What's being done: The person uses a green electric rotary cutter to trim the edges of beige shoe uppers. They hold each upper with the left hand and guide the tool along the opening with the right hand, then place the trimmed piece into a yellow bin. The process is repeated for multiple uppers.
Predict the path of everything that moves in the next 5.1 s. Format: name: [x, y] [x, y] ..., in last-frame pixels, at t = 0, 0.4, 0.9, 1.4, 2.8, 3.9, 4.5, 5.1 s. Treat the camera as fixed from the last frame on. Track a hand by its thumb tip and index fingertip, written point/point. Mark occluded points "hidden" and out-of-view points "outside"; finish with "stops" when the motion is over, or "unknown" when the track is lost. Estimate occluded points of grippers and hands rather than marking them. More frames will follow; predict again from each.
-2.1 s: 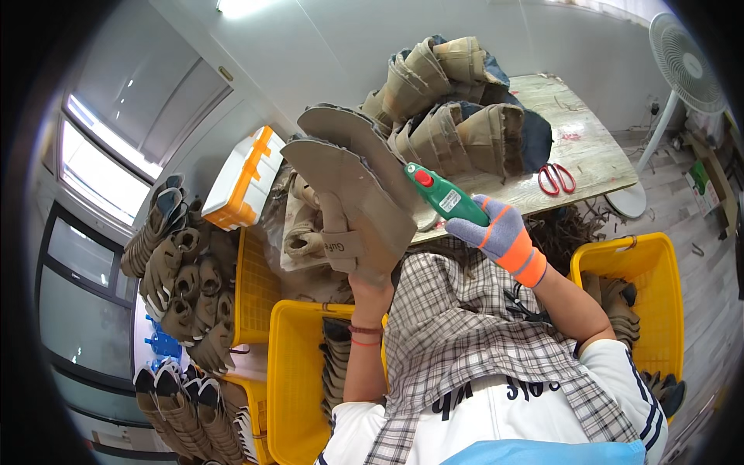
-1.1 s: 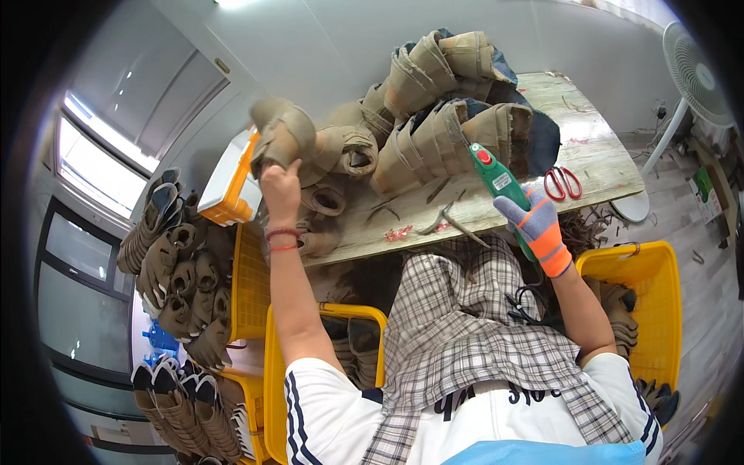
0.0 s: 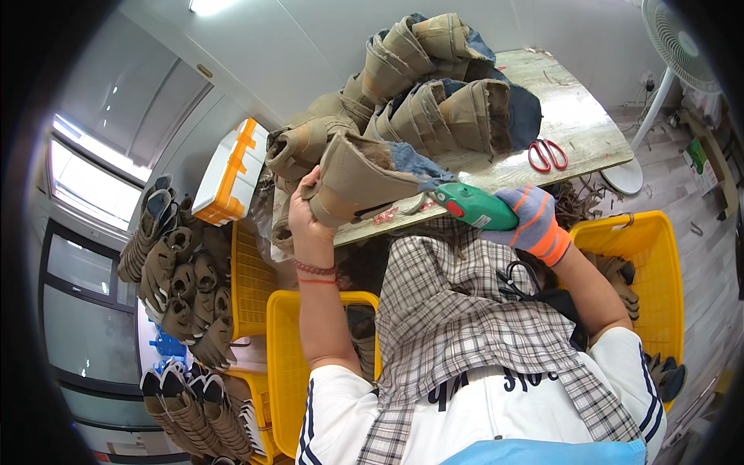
green electric cutter: [474, 207] [459, 206] [454, 196] [461, 171] [492, 210] [464, 198] [522, 184] [520, 188]
beige shoe upper: [364, 180] [376, 176] [371, 153] [380, 136] [385, 183] [385, 171] [324, 97] [293, 104]
beige shoe upper: [393, 64] [393, 64] [393, 64] [393, 64] [393, 64] [393, 64] [393, 64] [395, 48]
left hand: [313, 171]/[316, 166] [330, 171]/[341, 159] [358, 185]/[351, 163] [402, 193]/[399, 192] [335, 174]/[347, 163] [367, 185]/[369, 168] [323, 85]/[312, 81] [383, 67]/[379, 69]
right hand: [483, 233]/[496, 199] [465, 235]/[478, 200] [455, 227]/[472, 201] [460, 198]/[472, 191] [500, 235]/[513, 207] [466, 230]/[478, 208] [518, 206]/[527, 200] [516, 210]/[527, 203]

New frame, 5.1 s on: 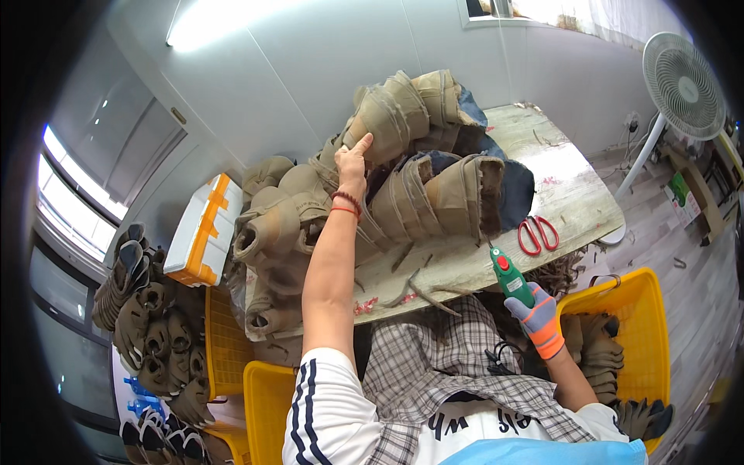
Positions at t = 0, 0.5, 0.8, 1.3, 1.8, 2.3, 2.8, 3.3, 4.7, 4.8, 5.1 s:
green electric cutter: [510, 279] [483, 263] [489, 279] [500, 287] [489, 300] [457, 306] [442, 285] [456, 258] [498, 294] stops
beige shoe upper: [384, 119] [303, 233] [338, 282] [363, 280] [374, 286] [349, 291] [345, 267] [353, 244] [354, 252] [356, 253] [363, 252]
left hand: [368, 136]/[364, 136] [239, 236]/[250, 217] [266, 269]/[279, 255] [289, 266]/[302, 253] [292, 270]/[312, 254] [292, 314]/[300, 281] [348, 318]/[344, 303] [379, 321]/[376, 312] [288, 253]/[305, 241] [290, 253]/[306, 242] [298, 253]/[315, 243]
right hand: [506, 304]/[516, 292] [484, 292]/[506, 265] [491, 301]/[514, 278] [500, 310]/[523, 283] [494, 324]/[517, 293] [458, 340]/[477, 304] [439, 325]/[455, 291] [452, 292]/[461, 284] [498, 318]/[518, 293] stops

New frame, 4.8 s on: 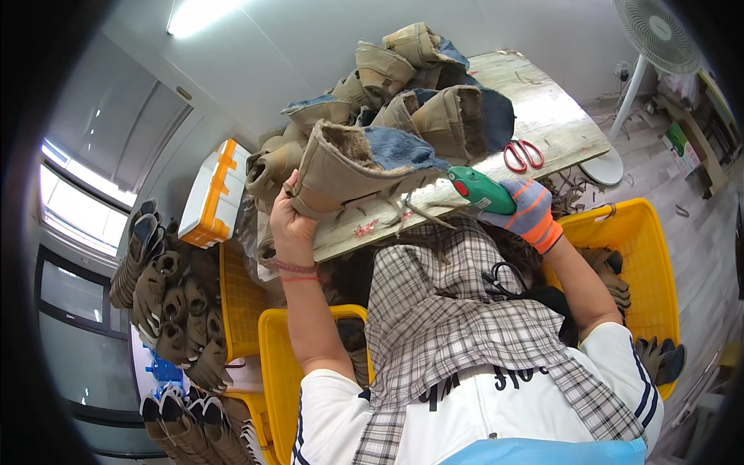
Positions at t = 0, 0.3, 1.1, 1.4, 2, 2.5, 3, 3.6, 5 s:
green electric cutter: [481, 192] [479, 195] [454, 201] [437, 198] [421, 177] [426, 160] [468, 126] [500, 175] [451, 239]
beige shoe upper: [350, 169] [356, 169] [353, 167] [337, 154] [335, 145] [342, 145] [297, 102] [293, 114] hidden
beige shoe upper: hidden hidden hidden hidden hidden hidden [356, 161] [355, 166] [347, 233]
left hand: [292, 172]/[306, 160] [299, 173]/[313, 161] [292, 174]/[304, 159] [291, 190]/[298, 164] [351, 198]/[344, 180] [377, 210]/[366, 188] [324, 156]/[303, 140] [357, 180]/[349, 180] [341, 279]/[324, 256]
right hand: [484, 214]/[499, 189] [482, 218]/[495, 191] [459, 226]/[472, 191] [441, 228]/[454, 194] [421, 212]/[437, 183] [424, 186]/[434, 180] [465, 146]/[470, 151] [496, 189]/[501, 193] [458, 273]/[463, 238]

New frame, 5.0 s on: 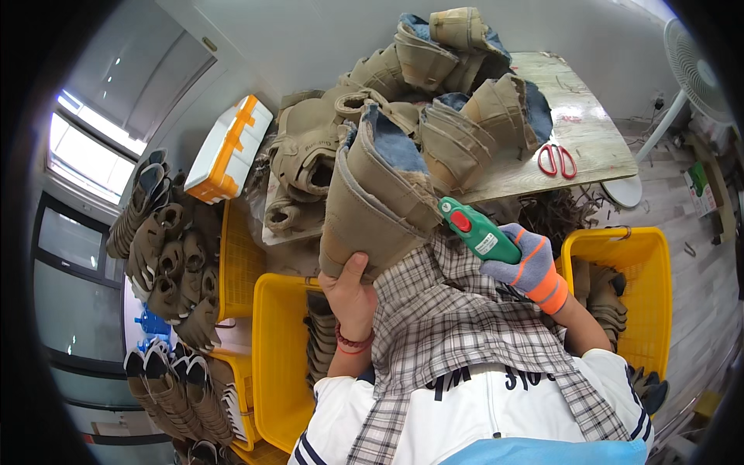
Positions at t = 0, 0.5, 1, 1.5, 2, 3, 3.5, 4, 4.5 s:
green electric cutter: [479, 234] [485, 218] [483, 194] [493, 169] [513, 180] [482, 202] [468, 208] [449, 219] [427, 202]
beige shoe upper: [372, 209] [388, 190] [372, 169] [390, 178] [342, 173] [351, 186] [349, 191] [329, 200] [324, 189]
left hand: [360, 258]/[344, 230] [394, 241]/[382, 223] [413, 238]/[406, 227] [409, 247]/[401, 223] [289, 193]/[294, 171] [284, 185]/[294, 173] [282, 194]/[291, 179] [266, 226]/[275, 199] [309, 237]/[292, 209]
right hand: [480, 270]/[490, 235] [482, 254]/[495, 221] [481, 229]/[494, 213] [493, 199]/[498, 196] [508, 210]/[524, 188] [486, 228]/[503, 201] [472, 234]/[491, 201] [453, 251]/[472, 212] [431, 244]/[446, 199]

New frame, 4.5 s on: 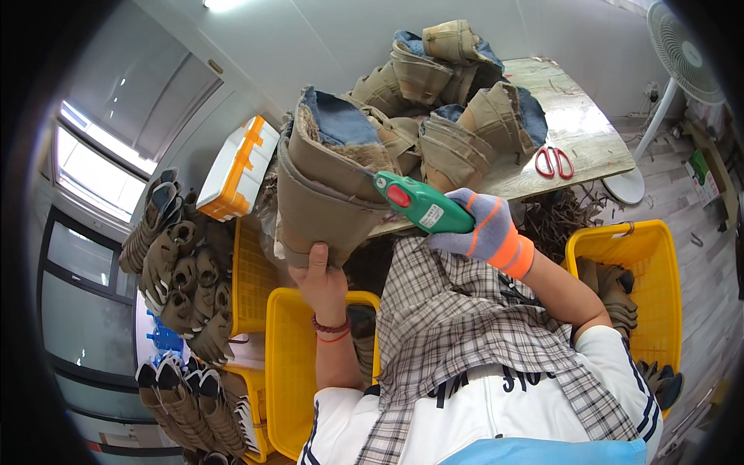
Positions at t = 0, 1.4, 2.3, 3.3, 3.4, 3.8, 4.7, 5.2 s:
green electric cutter: [424, 207] [449, 192] [455, 171] [484, 198] [480, 206] [485, 213] [454, 228] [431, 224]
beige shoe upper: [329, 200] [335, 139] [359, 129] [339, 189] [344, 196] [359, 197] [354, 199] [330, 187]
left hand: [316, 244]/[300, 220] [303, 167]/[304, 149] [392, 202]/[394, 192] [277, 188]/[291, 170] [278, 192]/[292, 176] [288, 197]/[301, 182] [285, 217]/[296, 193] [307, 237]/[289, 206]
right hand: [429, 246]/[442, 204] [450, 227]/[466, 195] [454, 202]/[465, 193] [486, 226]/[500, 196] [484, 234]/[499, 205] [491, 237]/[505, 212] [462, 257]/[474, 219] [439, 261]/[450, 217]

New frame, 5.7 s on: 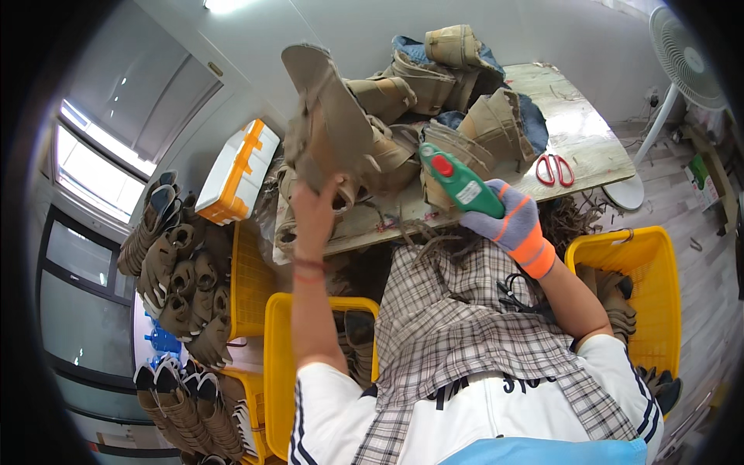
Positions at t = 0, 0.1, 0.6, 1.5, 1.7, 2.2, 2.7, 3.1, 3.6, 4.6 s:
green electric cutter: [462, 185] [488, 178] [540, 195] [491, 242] [476, 249] [473, 220] [483, 198] [508, 169] [497, 225] [473, 233]
beige shoe upper: [328, 122] [329, 86] [348, 103] stops
beige shoe upper: [453, 157] [453, 157] [452, 171] [387, 215] [378, 207] [385, 186] [400, 187] [391, 190] [376, 213] [383, 221]
left hand: [336, 172]/[325, 163] [328, 131]/[317, 121] [436, 193]/[438, 200] [380, 261]/[368, 237] [378, 247]/[374, 233] [416, 242]/[411, 229] [420, 244]/[421, 226] [368, 231]/[360, 208] [302, 199]/[320, 187] [294, 204]/[309, 187]
right hand: [460, 222]/[473, 194] [482, 213]/[494, 191] [533, 216]/[540, 211] [490, 273]/[499, 249] [478, 286]/[487, 253] [475, 259]/[486, 232] [483, 229]/[490, 220] [506, 204]/[516, 191] [502, 251]/[517, 225] [480, 259]/[495, 223]

